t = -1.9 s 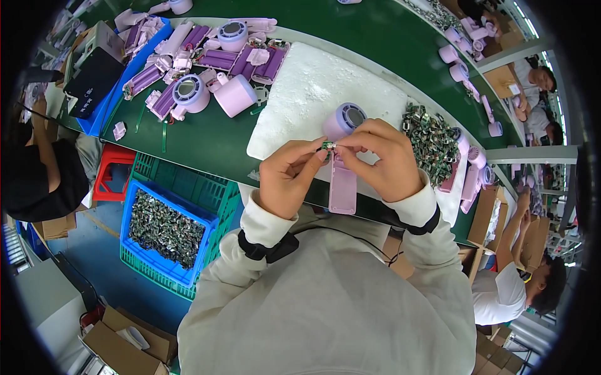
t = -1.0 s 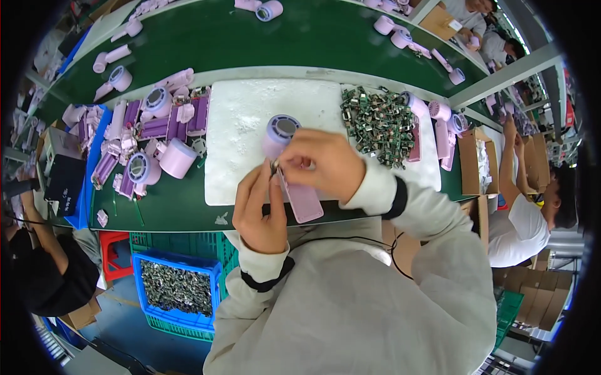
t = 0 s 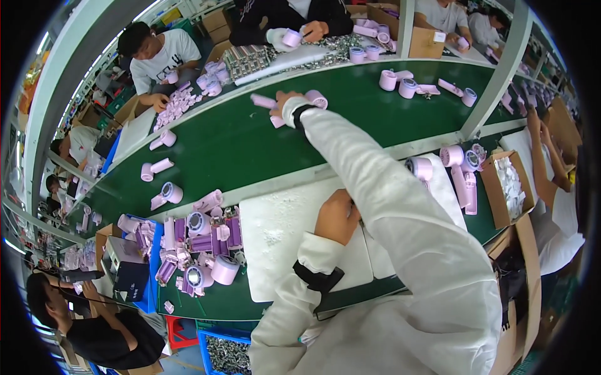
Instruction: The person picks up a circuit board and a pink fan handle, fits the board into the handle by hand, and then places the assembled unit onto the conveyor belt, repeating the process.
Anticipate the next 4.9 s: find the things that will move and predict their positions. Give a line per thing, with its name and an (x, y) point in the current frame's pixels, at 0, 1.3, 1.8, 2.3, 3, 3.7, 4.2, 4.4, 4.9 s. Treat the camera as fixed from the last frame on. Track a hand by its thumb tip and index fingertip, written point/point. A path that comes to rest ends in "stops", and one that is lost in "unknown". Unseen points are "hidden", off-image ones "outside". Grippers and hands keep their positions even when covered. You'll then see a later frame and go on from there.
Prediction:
pink handheld fan body: (271, 103) (382, 294) (317, 291) (307, 279) (304, 280) (305, 280) (309, 285) (309, 287) (316, 286)
small green circuit board: hidden (350, 203) (278, 268) (304, 301) (312, 300) (296, 277) (301, 279) (302, 280) (301, 273)
left hand: (359, 203)/(357, 191) (356, 209)/(349, 192) (284, 273)/(274, 259) (306, 308)/(297, 292) (313, 308)/(309, 290) (297, 284)/(289, 267) (301, 288)/(298, 273) (300, 288)/(298, 276) (301, 282)/(297, 270)
right hand: (274, 114)/(284, 101) (421, 256)/(407, 247) (335, 252)/(330, 242) (326, 281)/(313, 275) (313, 278)/(309, 270) (315, 280)/(309, 274) stops

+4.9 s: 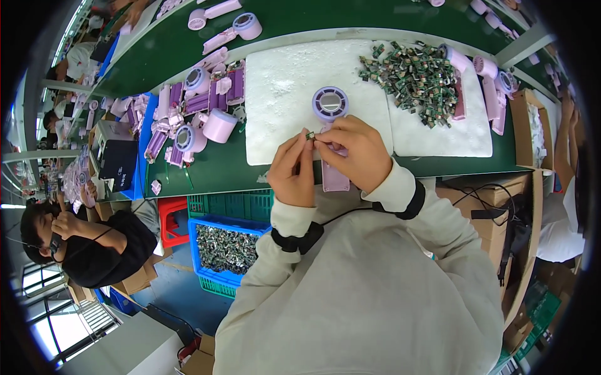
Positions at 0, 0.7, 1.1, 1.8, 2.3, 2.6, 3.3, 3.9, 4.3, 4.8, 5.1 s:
pink handheld fan body: (332, 134) (348, 120) (351, 128) (347, 120) (344, 118) (339, 122) (344, 123) (349, 119) (351, 122) (352, 42) (360, 48)
small green circuit board: (311, 136) (326, 127) (323, 119) (325, 126) (329, 126) (338, 128) (340, 133) (336, 136) (342, 139) hidden hidden
left hand: (309, 147)/(307, 130) (319, 131)/(323, 118) (318, 127)/(319, 113) (321, 135)/(321, 119) (326, 137)/(328, 119) (330, 142)/(332, 125) (332, 146)/(336, 127) (331, 150)/(333, 129) (331, 152)/(337, 130) (350, 82)/(337, 45) (369, 100)/(365, 71)
right hand: (325, 146)/(323, 139) (347, 153)/(336, 143) (340, 146)/(332, 137) (345, 133)/(343, 123) (344, 134)/(343, 124) (349, 133)/(347, 124) (353, 143)/(350, 131) (352, 144)/(346, 131) (353, 146)/(349, 135) (417, 19)/(406, 24) (388, 50)/(386, 33)

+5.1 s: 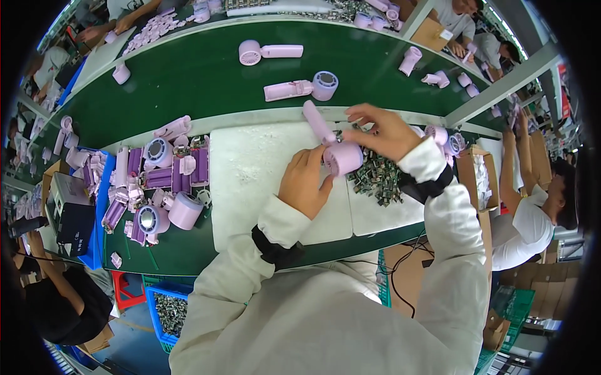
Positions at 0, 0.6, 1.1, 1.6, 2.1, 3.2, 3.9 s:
pink handheld fan body: (334, 142) (386, 72) (411, 106) stops
pink handheld fan body: (303, 88) (303, 88) (324, 88) (304, 220) (312, 214) (310, 216) (314, 223)
small green circuit board: hidden hidden hidden (263, 207) (293, 242) (285, 217) (297, 235)
left hand: (330, 179)/(328, 152) (325, 174)/(330, 157) (332, 166)/(334, 155) (252, 206)/(256, 194) (291, 251)/(294, 230) (279, 227)/(283, 207) (288, 243)/(298, 229)
right hand: (354, 134)/(352, 113) (395, 85)/(396, 68) (339, 95)/(339, 72) (337, 197)/(310, 177) (310, 227)/(300, 215) (300, 223)/(299, 219) (307, 238)/(306, 229)

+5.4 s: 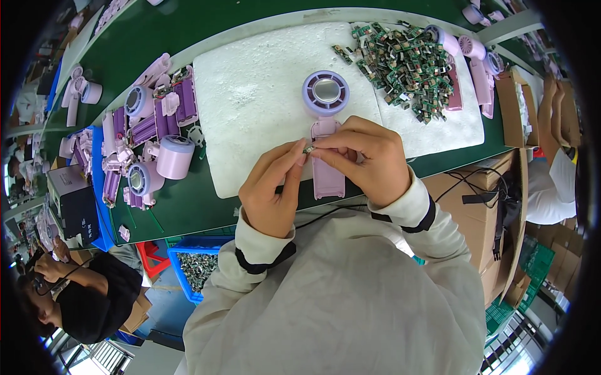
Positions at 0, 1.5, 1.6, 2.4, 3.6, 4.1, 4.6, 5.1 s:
pink handheld fan body: (327, 131) (346, 121) (347, 120) outside stops
pink handheld fan body: (476, 66) (476, 66) (476, 66) hidden (489, 36) (316, 143) (311, 146) (316, 137)
small green circuit board: (308, 149) (317, 137) (318, 137) hidden hidden hidden hidden hidden
small green circuit board: hidden hidden hidden hidden (296, 156) (289, 182) (302, 191) (305, 186)
left hand: (297, 163)/(302, 142) (302, 158)/(309, 132) (302, 155)/(310, 128) (328, 84)/(330, 59) (296, 163)/(298, 144) (291, 192)/(287, 168) (301, 202)/(304, 181) (306, 198)/(310, 177)
right hand: (322, 155)/(318, 142) (329, 148)/(328, 136) (332, 145)/(330, 133) outside (476, 70)/(472, 28) (320, 172)/(291, 142) (323, 161)/(303, 147) (328, 162)/(307, 152)

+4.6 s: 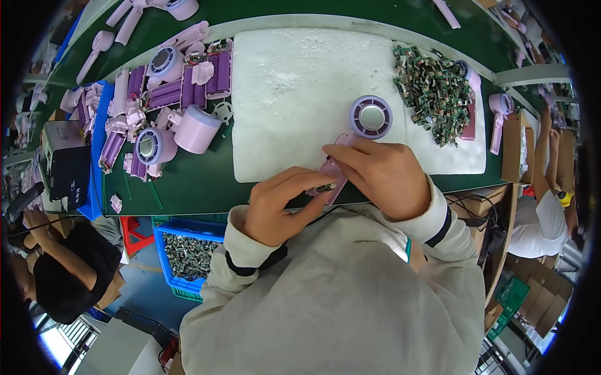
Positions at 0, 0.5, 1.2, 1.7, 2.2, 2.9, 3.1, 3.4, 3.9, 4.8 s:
pink handheld fan body: (349, 145) (351, 139) (337, 137) (340, 138) (348, 136) (349, 152) (347, 146) stops
small green circuit board: (324, 187) (327, 183) (304, 148) (304, 155) (315, 141) (326, 147) (323, 142) (321, 141) (323, 143) (330, 148)
left hand: (319, 198)/(329, 178) (325, 195)/(335, 175) (310, 156)/(310, 139) (310, 155)/(303, 140) (316, 154)/(317, 129) (316, 161)/(322, 138) (315, 156)/(315, 132) (316, 156)/(316, 132) (316, 157)/(319, 134) (321, 160)/(325, 137)
right hand: (348, 163)/(334, 145) (350, 165)/(334, 151) (326, 159)/(323, 148) (330, 158)/(323, 147) (337, 155)/(333, 142) (335, 159)/(334, 146) (340, 160)/(334, 144) (350, 158)/(338, 143) (350, 162)/(337, 150) (348, 151)/(349, 141)

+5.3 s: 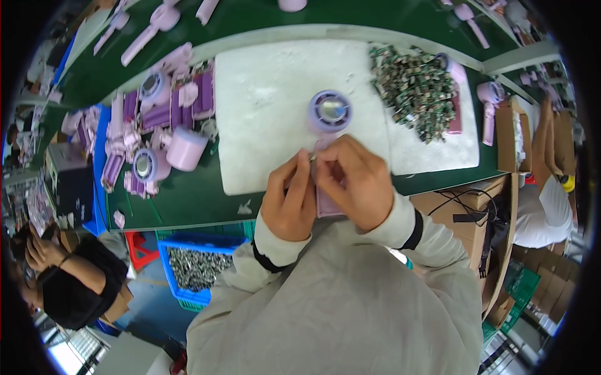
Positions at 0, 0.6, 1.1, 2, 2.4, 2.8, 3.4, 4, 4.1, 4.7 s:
pink handheld fan body: (330, 148) (385, 11) (444, 17) (444, 17) (444, 17) (444, 17) hidden hidden hidden hidden
pink handheld fan body: (291, 4) (291, 4) (291, 4) (303, 19) (324, 125) (327, 134) (324, 139) (333, 148) (332, 150) (329, 150)
small green circuit board: hidden hidden hidden (266, 162) (284, 159) (315, 189) (290, 152) (304, 157) (304, 158) (304, 149)
left hand: (304, 172)/(307, 151) (348, 115)/(350, 75) (365, 122)/(368, 98) (254, 154)/(272, 149) (284, 165)/(286, 146) (312, 188)/(322, 173) (288, 159)/(285, 139) (298, 165)/(302, 145) (298, 167)/(302, 147) (299, 164)/(299, 140)
right hand: (322, 167)/(324, 159) (399, 0)/(390, 5) outside (338, 39)/(326, 13) (344, 130)/(325, 115) (319, 149)/(313, 137) (316, 153)/(313, 142) (325, 163)/(323, 154) (325, 164)/(323, 156) (327, 161)/(320, 147)

